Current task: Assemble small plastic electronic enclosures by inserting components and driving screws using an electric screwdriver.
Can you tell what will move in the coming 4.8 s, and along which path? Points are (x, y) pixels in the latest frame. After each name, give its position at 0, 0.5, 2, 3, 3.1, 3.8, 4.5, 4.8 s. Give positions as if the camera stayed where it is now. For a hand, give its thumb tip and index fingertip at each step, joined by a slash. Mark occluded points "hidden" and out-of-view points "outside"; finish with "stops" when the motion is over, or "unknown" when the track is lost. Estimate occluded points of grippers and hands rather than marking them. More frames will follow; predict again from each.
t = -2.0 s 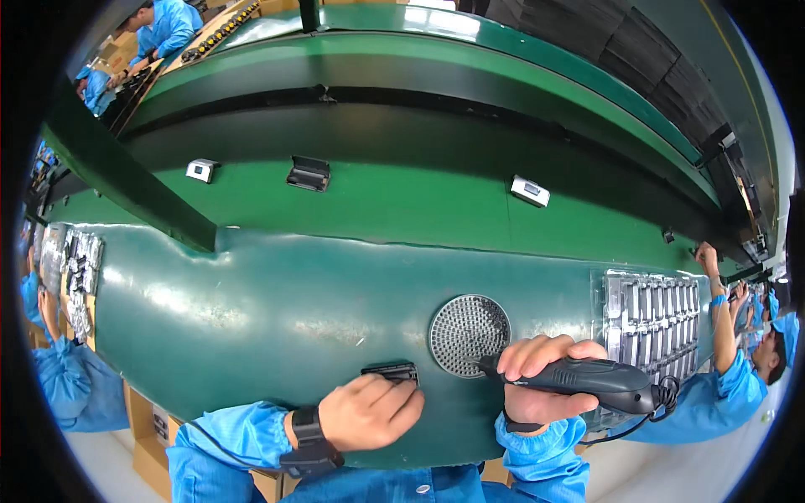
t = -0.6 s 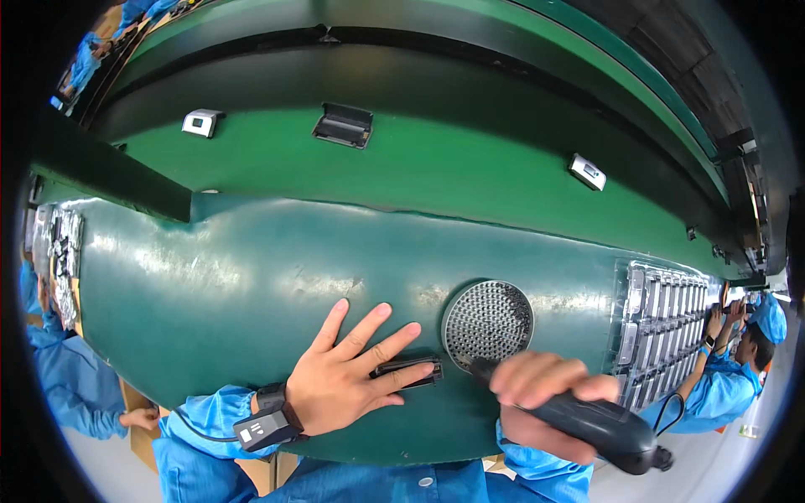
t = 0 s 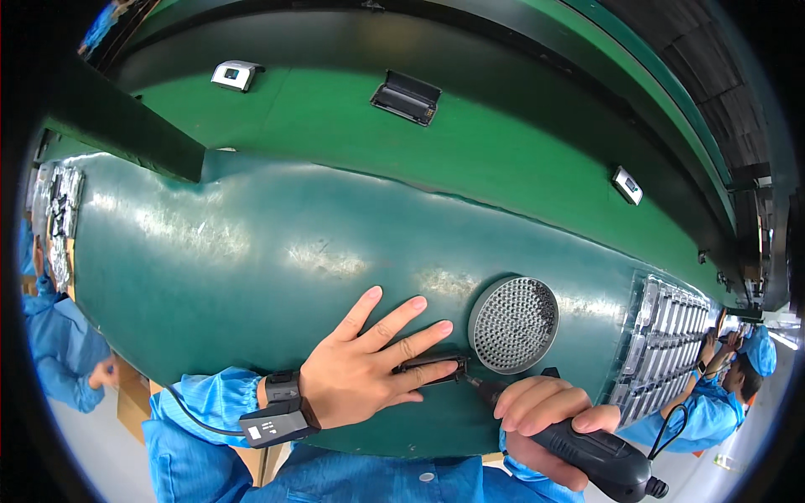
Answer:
black electric screwdriver: (581, 446) (563, 455) (539, 469) (594, 397) (595, 397) (507, 452) (450, 475) (538, 451)
small black and silver enclosure: (430, 368) (430, 369) (428, 369) (422, 361) (422, 362) (413, 362) (412, 363) (400, 365)
left hand: (413, 399)/(450, 369) (411, 400)/(449, 369) (411, 402)/(448, 370) (401, 386)/(416, 340) (401, 388)/(416, 340) (387, 386)/(406, 351) (386, 383)/(400, 350) (378, 382)/(392, 350)
right hand: (571, 492)/(587, 420) outside/(583, 439) outside/(552, 446) (607, 457)/(617, 358) (607, 457)/(616, 357) outside/(544, 427) outside/(444, 435) outside/(557, 411)

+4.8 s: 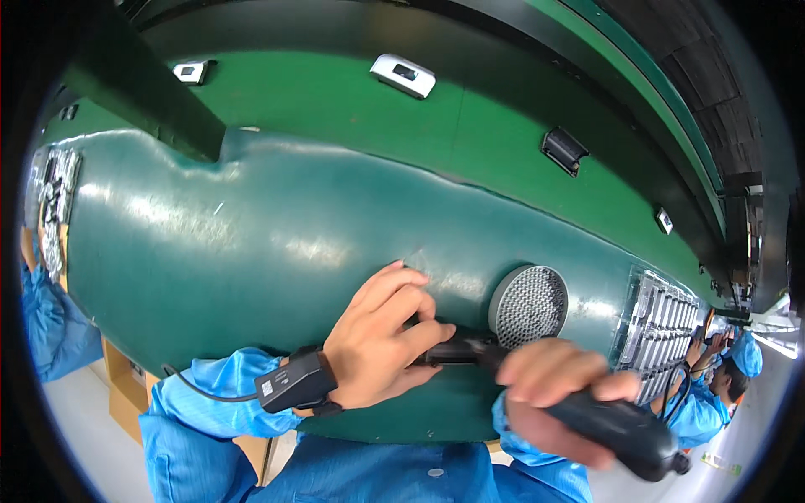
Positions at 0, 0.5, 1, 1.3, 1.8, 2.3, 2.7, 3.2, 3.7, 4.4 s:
black electric screwdriver: (591, 417) (624, 369) (621, 361) (632, 372) (613, 387) (607, 377) (608, 378) (597, 386) (518, 430) (490, 440)
small black and silver enclosure: (450, 348) (459, 346) (456, 346) (460, 346) (445, 339) (439, 338) (442, 341) (439, 338) (442, 348) (433, 351)
left hand: (425, 364)/(446, 335) (425, 367)/(445, 338) (426, 368)/(444, 338) (440, 377)/(450, 335) (447, 380)/(454, 369) (438, 379)/(449, 371) (437, 382)/(445, 375) (429, 383)/(449, 348) (409, 367)/(443, 320) (414, 357)/(442, 337)
right hand: (595, 478)/(608, 385) (630, 425)/(642, 336) (645, 414)/(648, 332) (670, 420)/(668, 345) (660, 425)/(642, 354) (660, 412)/(639, 341) (663, 414)/(639, 346) (647, 431)/(622, 354) outside/(549, 419) outside/(524, 434)

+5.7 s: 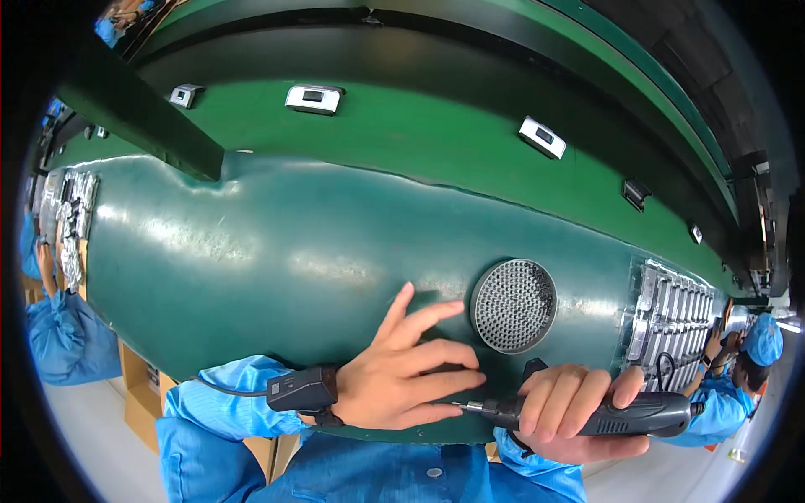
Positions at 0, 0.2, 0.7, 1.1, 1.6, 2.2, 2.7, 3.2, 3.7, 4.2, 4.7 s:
black electric screwdriver: (597, 414) (591, 415) (585, 396) (594, 396) (594, 404) (531, 445) (507, 428) (508, 429) (586, 435) (547, 438) (614, 388)
small black and silver enclosure: (447, 375) (445, 373) (441, 368) (442, 365) (445, 366) (441, 360) (445, 359) (444, 360) (403, 258) (349, 75) (379, 75)
small black and silver enclosure: (314, 98) (314, 98) (314, 98) (314, 98) (314, 98) (314, 98) (314, 98) (314, 98) (314, 98) (314, 98) (416, 258)
left hand: (451, 410)/(472, 385) (449, 408)/(448, 400) (441, 394)/(444, 390) (436, 399)/(437, 398) (444, 401)/(444, 396) (440, 391)/(462, 344) (437, 378)/(452, 353) (434, 383)/(450, 352) (387, 279)/(401, 229) (427, 101)/(415, 85) (415, 289)/(450, 269)
right hand: (646, 447)/(625, 395) (638, 453)/(615, 398) (625, 431)/(584, 376) (640, 420)/(600, 374) (645, 432)/(617, 382) outside/(573, 466) outside/(517, 456) outside/(508, 427) (568, 474)/(571, 405) (498, 468)/(529, 416) (610, 426)/(607, 350)

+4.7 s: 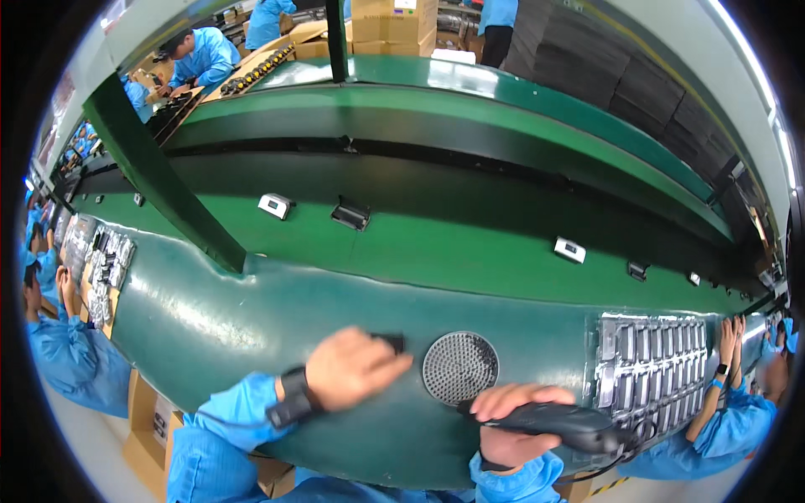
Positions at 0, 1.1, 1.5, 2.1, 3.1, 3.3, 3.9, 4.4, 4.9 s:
black electric screwdriver: (553, 423) (515, 397) (498, 401) (473, 433) (486, 409) (517, 409) (513, 397) (511, 407) (430, 436)
small black and silver enclosure: (385, 345) (411, 420) (424, 423) (421, 428) (416, 428) (416, 427) (417, 425) (422, 421) (429, 416)
left hand: (384, 367)/(409, 350) (383, 428)/(407, 401) (393, 439)/(423, 407) (389, 438)/(416, 410) (388, 437)/(416, 411) (390, 438)/(416, 409) (389, 430)/(386, 392) (386, 429)/(392, 396) (387, 425)/(394, 395)
right hand: (555, 454)/(541, 394) (537, 439)/(538, 366) (501, 450)/(507, 376) (486, 495)/(485, 411) (489, 454)/(483, 391) (537, 460)/(539, 382) (523, 443)/(526, 365) (533, 457)/(534, 377) (433, 495)/(432, 411)

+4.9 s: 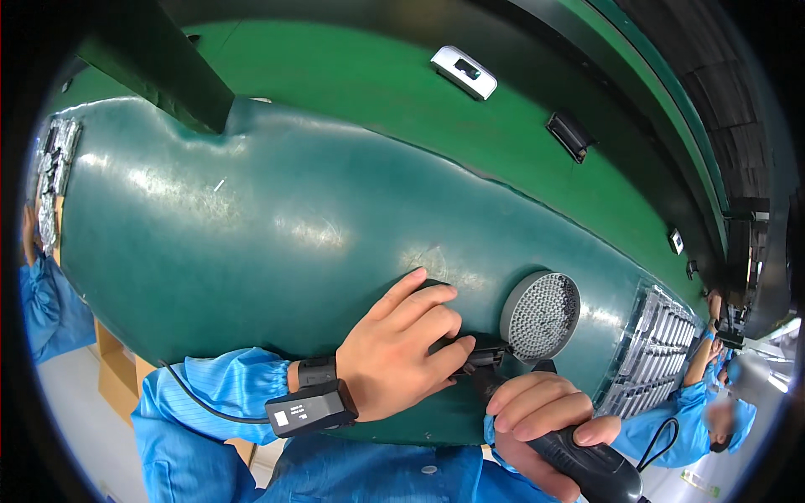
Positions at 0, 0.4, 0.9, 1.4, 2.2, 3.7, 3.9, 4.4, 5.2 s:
black electric screwdriver: (574, 453) (564, 452) (554, 460) (540, 468) (627, 381) (599, 434) (592, 439) (632, 402) (623, 398)
right hand: outside/(603, 438) outside/(588, 434) outside/(577, 441) outside/(552, 443) (645, 440)/(663, 351) (586, 496)/(618, 409) (574, 497)/(603, 412) (649, 452)/(660, 375) (639, 450)/(648, 370)

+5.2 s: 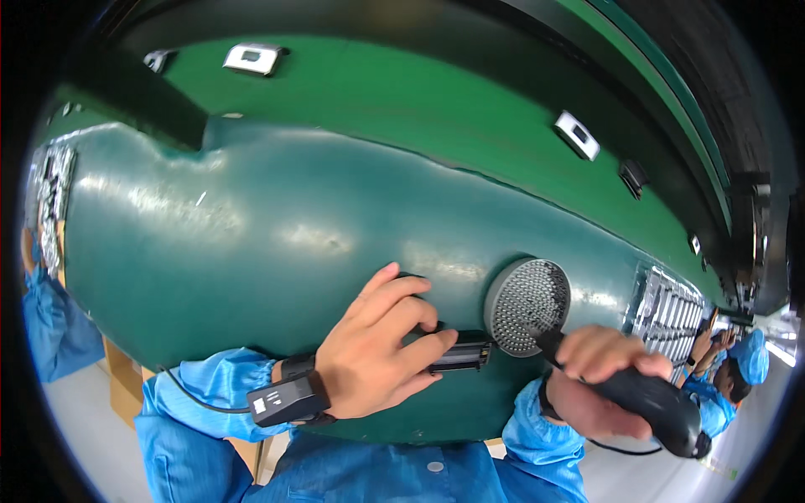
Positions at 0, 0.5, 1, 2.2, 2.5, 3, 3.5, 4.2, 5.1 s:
black electric screwdriver: (625, 387) (545, 452) (528, 462) (635, 361) (634, 362) (622, 352) (643, 379) (622, 409) (558, 460)
small black and silver enclosure: (454, 351) (459, 348) (455, 352) (427, 331) (440, 336) (511, 100) stops
small black and silver enclosure: (253, 58) (253, 58) (253, 58) (253, 58) (253, 58) (253, 58) (396, 90) (402, 348) (422, 344)
left hand: (425, 377)/(449, 343) (426, 374)/(450, 340) (421, 371)/(444, 342) (387, 316)/(389, 267) (396, 310)/(407, 263) (427, 85)/(432, 15) (389, 106)/(381, 98) (380, 383)/(413, 362) (389, 367)/(429, 351)
right hand: (644, 443)/(651, 357) outside/(559, 436) outside/(535, 439) (657, 390)/(638, 324) (648, 390)/(630, 320) (640, 380)/(619, 309) (653, 412)/(646, 339) (626, 454)/(627, 374) outside/(580, 449)

